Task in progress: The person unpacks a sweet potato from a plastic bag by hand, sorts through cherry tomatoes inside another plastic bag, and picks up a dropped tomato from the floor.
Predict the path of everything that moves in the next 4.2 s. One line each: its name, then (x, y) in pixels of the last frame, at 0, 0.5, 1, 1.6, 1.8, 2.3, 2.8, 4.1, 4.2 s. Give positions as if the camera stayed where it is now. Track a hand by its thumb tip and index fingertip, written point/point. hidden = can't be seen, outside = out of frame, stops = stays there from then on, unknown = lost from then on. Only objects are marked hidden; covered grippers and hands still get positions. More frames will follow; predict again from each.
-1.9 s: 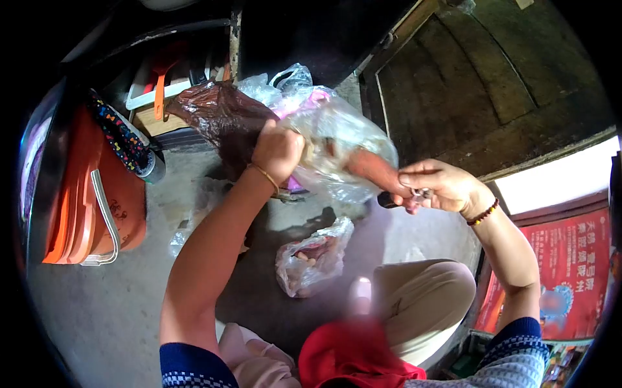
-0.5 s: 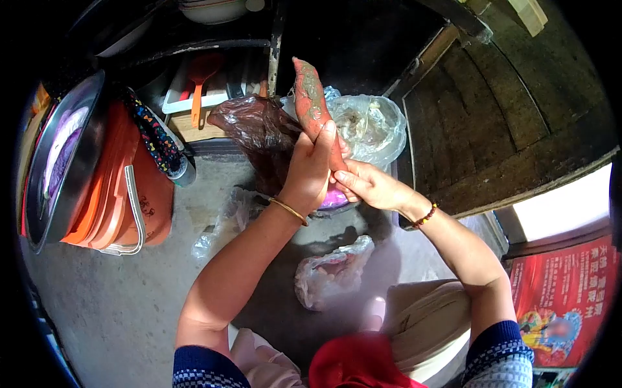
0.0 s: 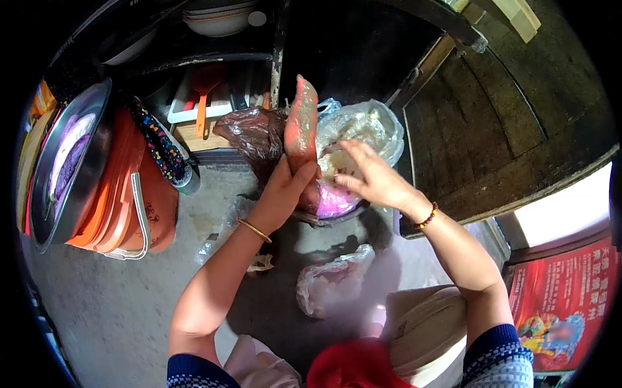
long reddish sweet potato: (301, 131) (306, 150) (179, 230) (197, 256) (200, 256) (210, 256) (202, 264) (201, 259) (169, 258)
clear plastic bag with pale contents: (362, 134) (355, 153) (349, 149) stops
thin empty translucent plastic bag: (225, 233) (225, 233) (225, 233) (215, 245) (208, 241) (212, 239) (207, 245) (236, 244) (249, 236)
left hand: (315, 164)/(313, 162) (296, 173)/(285, 164) (190, 254)/(189, 248) (210, 270)/(206, 270) (230, 270)/(215, 267) (224, 271)/(219, 267) (210, 270)/(212, 265) (199, 278)/(212, 272) (172, 281)/(186, 271)
right hand: (340, 173)/(346, 138) (353, 170)/(358, 151) (269, 265)/(260, 228) (224, 243)/(219, 220) (202, 240)/(211, 206) (219, 240)/(203, 215) (206, 254)/(191, 240) (229, 233)/(222, 223) (243, 221)/(230, 218)

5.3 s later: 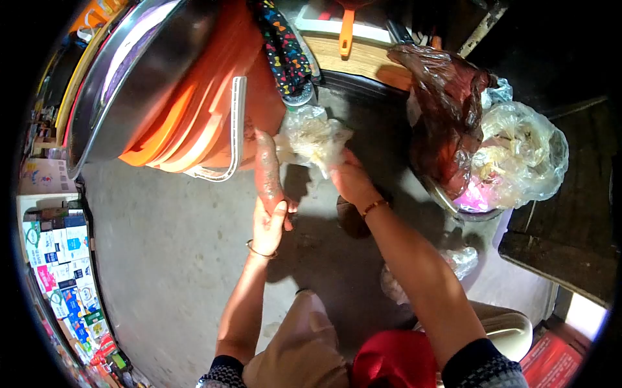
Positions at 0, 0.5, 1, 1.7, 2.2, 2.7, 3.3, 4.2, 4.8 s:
long reddish sweet potato: (268, 176) (209, 185) (302, 170) (298, 188) (291, 184) (295, 160) (316, 174) (374, 213) (374, 213)
clear plastic bag with pale contents: (520, 152) (520, 152) (520, 152) (520, 152) (520, 152) (520, 152) (520, 152) (522, 121) (574, 168)
thin empty translucent plastic bag: (313, 141) (423, 190) (517, 128) (508, 121) (508, 121) (508, 121) (508, 121) (518, 89) (562, 144)
crumpled brown cloth: (358, 215) (358, 215) (358, 215) (358, 215) (342, 193) (339, 191) (355, 200) stops
pink plastic bag of cherry tomatoes: (476, 196) (476, 196) (476, 196) (476, 196) (476, 196) (476, 196) (476, 196) (494, 166) (492, 171)
left hand: (285, 202)/(284, 199) (230, 215)/(236, 198) (306, 205)/(304, 200) (307, 208)/(305, 206) (301, 206)/(301, 202) (295, 179)/(284, 175) (497, 191)/(521, 141) (487, 89)/(482, 60) (508, 170)/(493, 145)
right hand: (330, 166)/(326, 156) (458, 200)/(453, 179) (510, 165)/(510, 129) (501, 185)/(503, 166) (342, 207)/(343, 193) (378, 246)/(370, 222) (559, 170)/(562, 162) (528, 168)/(531, 159) (517, 201)/(520, 184)

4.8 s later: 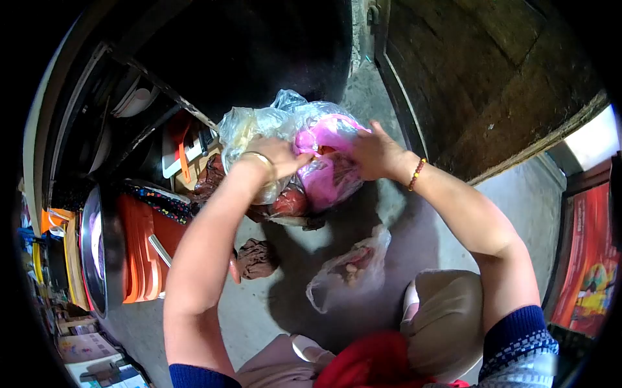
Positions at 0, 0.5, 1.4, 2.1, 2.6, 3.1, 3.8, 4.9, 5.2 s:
clear plastic bag with pale contents: (253, 139) (248, 131) (248, 131) (248, 131) (248, 131) (228, 142) (223, 151) stops
thin empty translucent plastic bag: (255, 126) (247, 122) (247, 122) (247, 122) (247, 122) (235, 129) (228, 137) (234, 164) (234, 164)
pink plastic bag of cherry tomatoes: (328, 160) (328, 164) (322, 145) (321, 152) (310, 154) (315, 146) (320, 149) (330, 147) (327, 145)
left hand: (302, 162)/(286, 156) (299, 201)/(303, 187) (287, 171)/(284, 155) (277, 208)/(280, 197) (262, 187)/(267, 165) (263, 152)/(277, 127) (268, 153)/(270, 134) (286, 193)/(284, 189) (274, 185)/(274, 182)
right hand: (355, 164)/(348, 148) (320, 114)/(321, 108) (342, 97)/(342, 84) (274, 82)/(274, 76) (269, 120)/(257, 111) (335, 124)/(333, 118) (330, 169)/(330, 169) (309, 138)/(311, 135) (294, 150)/(288, 140)

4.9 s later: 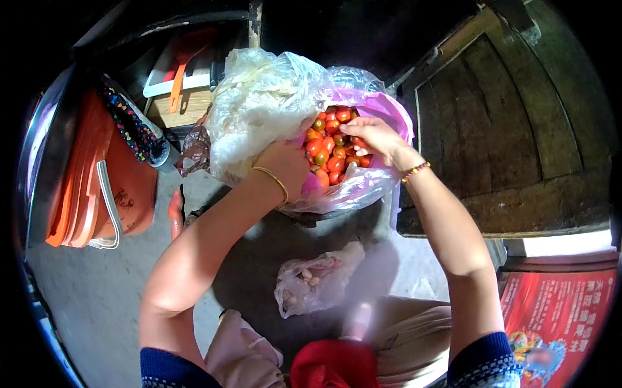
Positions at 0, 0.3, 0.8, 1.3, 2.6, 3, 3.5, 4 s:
handful of about six cherry tomatoes: hidden hidden hidden hidden (277, 197) (286, 232) (294, 250) (294, 248)
left hand: (297, 178)/(293, 172) (284, 163)/(282, 159) (281, 172)/(279, 165) (286, 172)/(278, 164) (253, 170)/(285, 169) (274, 201)/(304, 210) (295, 216)/(317, 238) (295, 216)/(315, 238)
right hand: (345, 134)/(345, 131) (313, 135)/(310, 121) (330, 145)/(332, 133) (312, 132)/(314, 127) (306, 159)/(302, 143) (316, 151)/(311, 144) (306, 160)/(306, 152) (298, 150)/(298, 142)

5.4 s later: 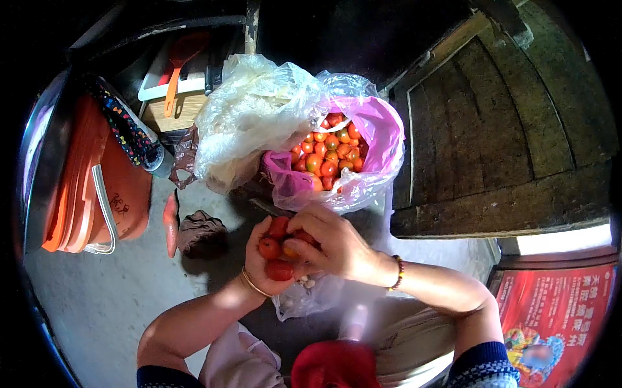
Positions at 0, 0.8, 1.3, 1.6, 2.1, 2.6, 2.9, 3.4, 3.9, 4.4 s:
pink plastic bag of cherry tomatoes: (337, 153) (337, 153) (336, 160) (334, 160) (329, 165) stops
handful of about six cherry tomatoes: (283, 249) (275, 252) (275, 281) (278, 278) (278, 279) (278, 276) (275, 273) (277, 277) stops
left hand: (269, 219)/(305, 218) (256, 226)/(300, 228) (261, 256)/(300, 258) (265, 253)/(304, 254) (267, 254)/(304, 257) (264, 250)/(303, 254) (265, 249)/(300, 251) (266, 252)/(305, 256) unknown
right hand: (298, 245)/(296, 227) (315, 191)/(309, 172) (331, 200)/(320, 193) (314, 199)/(306, 175) (314, 195)/(305, 177) (321, 137)/(322, 129) (315, 136)/(310, 126) (331, 160)/(324, 148) (327, 155)/(331, 162) (327, 179)/(328, 177)

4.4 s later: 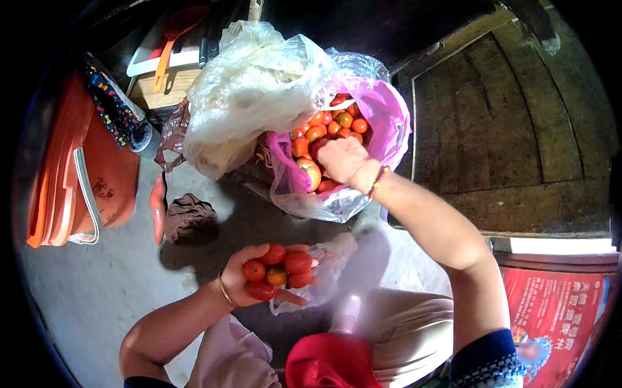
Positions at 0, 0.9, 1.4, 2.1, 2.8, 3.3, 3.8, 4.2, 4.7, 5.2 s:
handful of about six cherry tomatoes: (277, 271) (272, 271) (272, 268) (272, 268) (291, 252) (232, 239) hidden hidden hidden hidden
handful of about three cherry tomatoes: hidden hidden (363, 138) (352, 136) (338, 133) (333, 154) hidden hidden hidden hidden
left hand: (266, 244)/(305, 249) (259, 246)/(300, 252) (261, 242)/(299, 249) (260, 241)/(300, 247) (261, 234)/(296, 237) (159, 243)/(211, 218) unknown
right hand: (328, 164)/(329, 161) (336, 174)/(330, 170) (344, 126)/(347, 129) (340, 180)/(343, 170) (336, 121)/(331, 127) (322, 142)/(321, 154) unknown

